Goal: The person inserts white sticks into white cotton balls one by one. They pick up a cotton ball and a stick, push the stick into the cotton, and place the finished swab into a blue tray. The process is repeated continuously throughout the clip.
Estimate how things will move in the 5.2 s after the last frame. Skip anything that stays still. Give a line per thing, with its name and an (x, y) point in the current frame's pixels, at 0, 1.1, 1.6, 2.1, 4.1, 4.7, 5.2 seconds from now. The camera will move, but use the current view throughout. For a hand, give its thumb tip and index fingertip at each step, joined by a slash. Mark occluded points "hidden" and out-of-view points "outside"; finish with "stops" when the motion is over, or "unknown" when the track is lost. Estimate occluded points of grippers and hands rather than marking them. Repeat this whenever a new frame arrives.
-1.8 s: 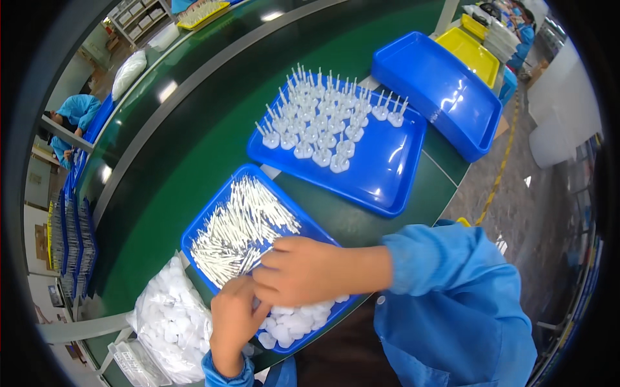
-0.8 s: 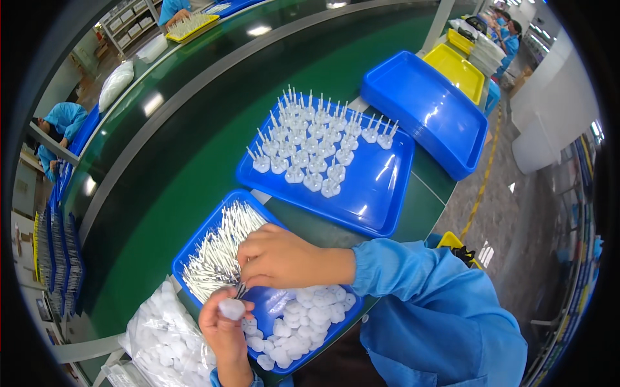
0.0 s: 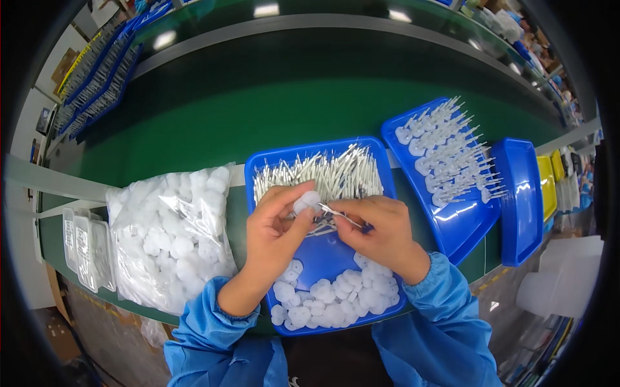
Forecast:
white round plastic cap: (307, 203) (316, 211) (317, 212) (325, 219) (306, 205) (320, 210) (321, 215)
white metal-tipped stick: (341, 216) (331, 209) (331, 209) hidden (327, 233) (339, 234) (328, 227)
white metal-tipped stick: hidden hidden hidden hidden (348, 220) (333, 210) (329, 214)
left hand: (311, 213)/(312, 183) (316, 220)/(320, 196) (320, 225)/(319, 195) (325, 233)/(330, 197) (310, 215)/(313, 189) (317, 221)/(325, 195) (312, 228)/(323, 202)
right hand: (336, 220)/(332, 204) (331, 214)/(340, 211) (333, 215)/(339, 213) (331, 228)/(335, 203) (334, 223)/(333, 210) (330, 223)/(334, 219) (331, 223)/(339, 222)

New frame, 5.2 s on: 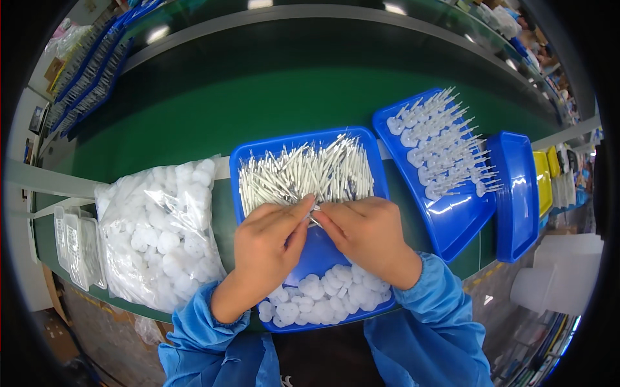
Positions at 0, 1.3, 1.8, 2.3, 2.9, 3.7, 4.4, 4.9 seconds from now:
white round plastic cap: (309, 209) (327, 227) (292, 207) (305, 208) (290, 204) (304, 209) (305, 215) (309, 216)
white metal-tipped stick: (316, 222) hidden (279, 234) (305, 234) (299, 239) (318, 234) (326, 240) hidden
white metal-tipped stick: (317, 207) hidden (287, 231) (320, 228) (309, 234) (322, 236) (329, 240) hidden
white metal-tipped stick: hidden hidden hidden (338, 199) (328, 220) (318, 210) (316, 211) hidden
left hand: (300, 222)/(311, 195) (323, 239)/(328, 208) (280, 202)/(289, 180) (305, 224)/(312, 181) (288, 221)/(290, 186) (293, 221)/(305, 193) (296, 231)/(306, 201) (309, 233)/(305, 195)
right hand: (319, 216)/(327, 215) (338, 230)/(338, 212) (327, 228)/(328, 224) (335, 203)/(340, 186) (324, 224)/(320, 210) (317, 222)/(320, 217) (318, 219)/(323, 214) (321, 222)/(320, 198)

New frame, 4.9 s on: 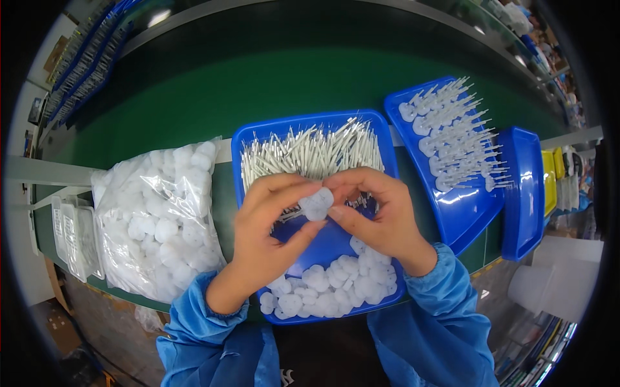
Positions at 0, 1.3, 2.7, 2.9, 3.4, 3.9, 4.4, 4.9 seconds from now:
white round plastic cap: (316, 204) (332, 242) (494, 195) (494, 195) (494, 193) (494, 195) (494, 193) (496, 198)
left hand: (314, 222)/(312, 182) (306, 249)/(324, 223) (301, 247)/(311, 240) (302, 248)/(311, 240) (303, 251)/(313, 243) (305, 255)/(316, 244) (306, 253)/(315, 243) (298, 254)/(303, 245)
right hand: (329, 211)/(329, 186) (356, 250)/(350, 237) (476, 205)/(486, 198) (475, 203)/(488, 196) (476, 204)/(488, 201) (475, 206)/(485, 206) (479, 205)/(485, 201) (372, 226)/(378, 219)

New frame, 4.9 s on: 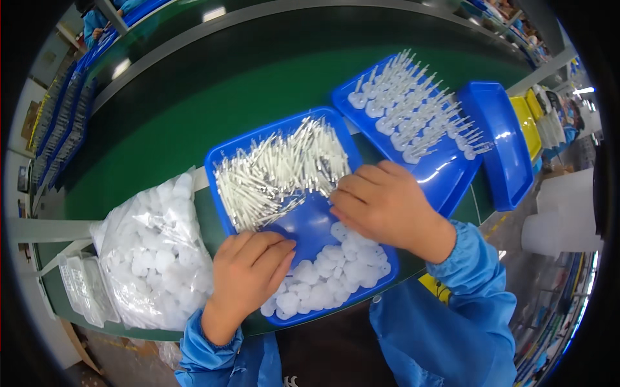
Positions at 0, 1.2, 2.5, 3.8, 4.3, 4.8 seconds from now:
white round plastic cap: hidden (264, 177) (258, 169) (273, 198) (276, 195) (286, 205)
white metal-tipped stick: hidden (310, 152) (305, 175) (284, 193) (294, 192) (288, 205)
left hand: (288, 256)/(289, 245) (273, 183)/(262, 153) (266, 183)/(253, 152) (272, 210)/(269, 182) (284, 213)/(269, 182) (287, 219)/(281, 186)
right hand: (349, 212)/(352, 204) (291, 169)/(290, 155) (292, 182)/(292, 168) (290, 199)/(295, 193) (290, 202)/(293, 194) (294, 209)/(287, 184)

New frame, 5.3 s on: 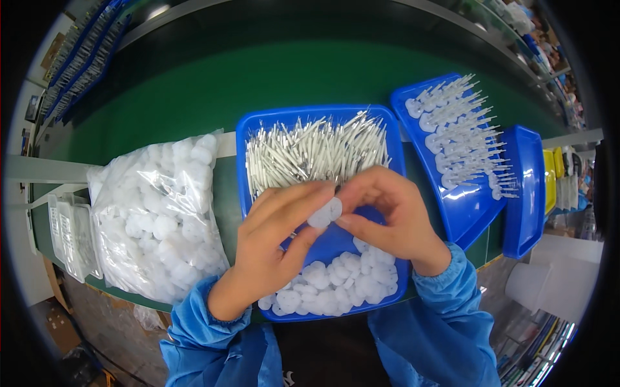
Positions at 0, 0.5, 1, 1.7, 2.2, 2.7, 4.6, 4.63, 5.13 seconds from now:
white round plastic cap: (325, 213) (284, 188) (290, 190) (298, 195) (302, 202) (300, 200) (298, 196) (300, 198) (289, 189)
white metal-tipped stick: (310, 215) (298, 229) (314, 227) (318, 227) (318, 221) (326, 227) (307, 232) (304, 233) (299, 231)
white metal-tipped stick: hidden hidden (334, 205) (312, 199) (312, 199) (328, 203) (324, 226) (323, 228) (312, 226)
left hand: (313, 222)/(330, 189) (284, 199)/(284, 167) (292, 205)/(289, 169) (293, 207)/(302, 179) (296, 215)/(304, 184) (311, 219)/(301, 175) (286, 218)/(303, 172) (288, 219)/(302, 172) (281, 209)/(285, 166)
right hand: (339, 215)/(341, 200) (326, 167)/(324, 159) (325, 209)/(322, 193) (315, 215)/(319, 203) (319, 208)/(325, 200) (316, 211)/(322, 200) (334, 210)/(338, 196) (333, 209)/(335, 195) (333, 212)/(326, 194)

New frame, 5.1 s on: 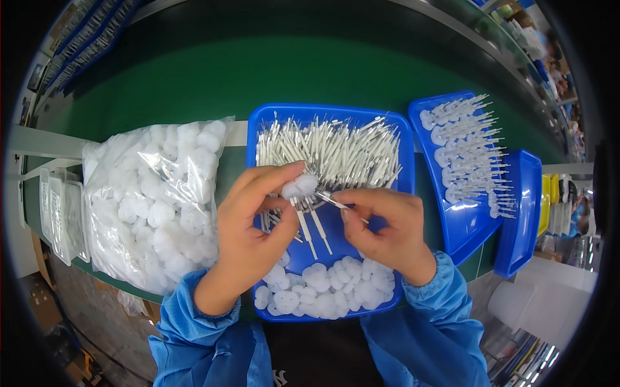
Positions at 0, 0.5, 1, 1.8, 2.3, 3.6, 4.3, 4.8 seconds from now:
white round plastic cap: (299, 188) (296, 186) (307, 194) (311, 202) (314, 205) (331, 223) (336, 237) (384, 243)
white metal-tipped stick: (306, 232) (311, 219) (315, 228) (327, 234) (335, 236) hidden hidden hidden
white metal-tipped stick: (320, 227) (317, 215) (321, 229) (331, 231) (340, 235) hidden hidden hidden
white metal-tipped stick: (342, 206) (337, 208) (324, 200) (325, 201) (337, 210) hidden (352, 241) hidden
left hand: (288, 207)/(299, 164) (290, 203)/(301, 170) (295, 212)/(310, 180) (296, 219)/(313, 186) (321, 228)/(315, 184) (312, 237)/(337, 193) (314, 248)/(332, 220) (298, 244)/(312, 226)
right hand: (341, 215)/(336, 197) (336, 218)/(331, 195) (329, 213)/(334, 206) (327, 210)/(333, 203) (330, 215)/(336, 199) (343, 222)/(342, 209) (352, 243)/(350, 235) (399, 248)/(404, 247)

